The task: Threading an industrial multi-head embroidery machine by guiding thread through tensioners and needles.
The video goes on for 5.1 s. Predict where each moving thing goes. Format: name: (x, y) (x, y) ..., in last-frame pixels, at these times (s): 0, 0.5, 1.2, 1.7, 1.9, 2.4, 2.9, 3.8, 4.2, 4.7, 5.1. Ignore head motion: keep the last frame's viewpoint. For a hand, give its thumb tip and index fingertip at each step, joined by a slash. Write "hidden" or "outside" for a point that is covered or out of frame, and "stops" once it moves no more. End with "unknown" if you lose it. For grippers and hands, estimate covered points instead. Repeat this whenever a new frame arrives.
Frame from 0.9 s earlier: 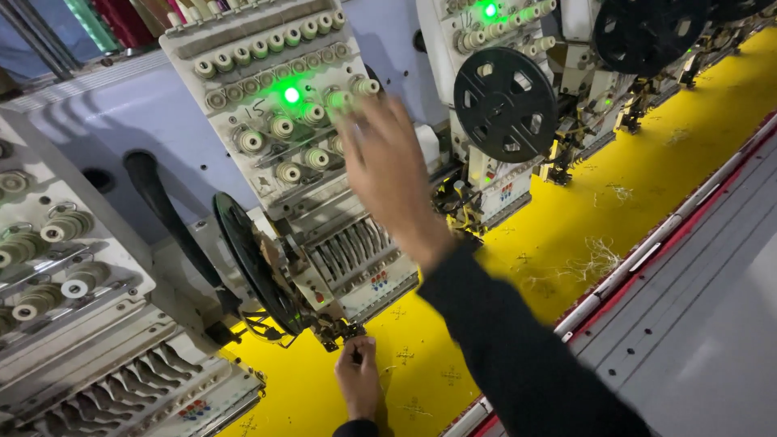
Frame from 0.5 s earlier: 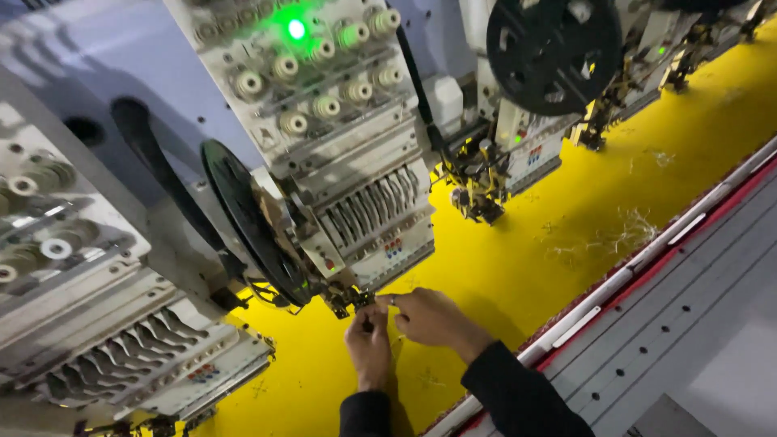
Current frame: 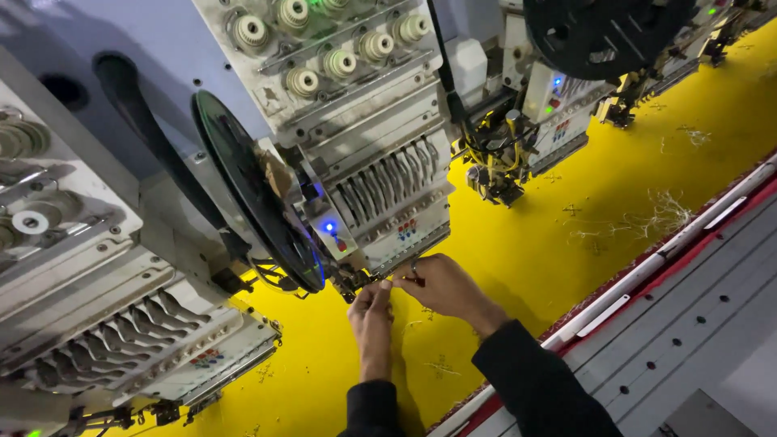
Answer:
left hand: (387, 283)/(388, 299) (380, 280)/(388, 288) (379, 277)/(380, 287) (378, 278)/(378, 288) (379, 278)/(378, 287) (379, 277)/(379, 287) (380, 277)/(381, 286) (378, 296)/(382, 300) (379, 286)/(384, 283) stops
right hand: (393, 284)/(401, 288) (391, 267)/(386, 262) (389, 262)/(386, 259) (389, 262)/(386, 258) (389, 263)/(386, 259) (388, 266)/(383, 261) (385, 266)/(379, 265) (388, 297)/(398, 302) (391, 279)/(392, 282) stops

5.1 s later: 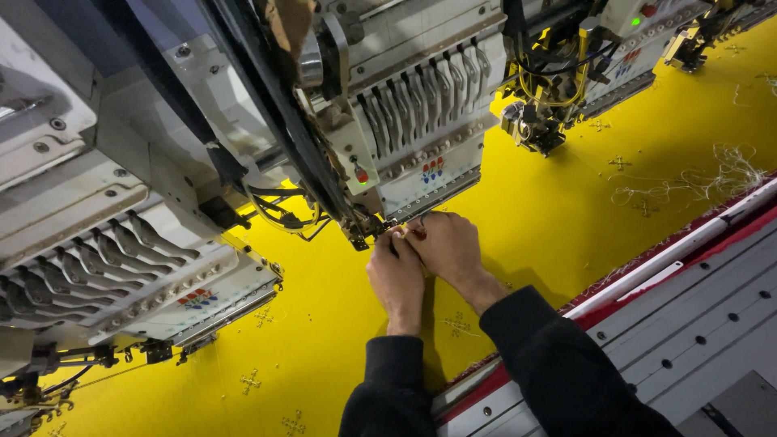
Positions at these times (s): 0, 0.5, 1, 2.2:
thin white embroidery thread: (398, 229) (400, 226) (400, 225) (401, 245)
left hand: (396, 234)/(402, 229) (400, 235)/(399, 226) (398, 232)/(396, 222) (404, 262)/(411, 266)

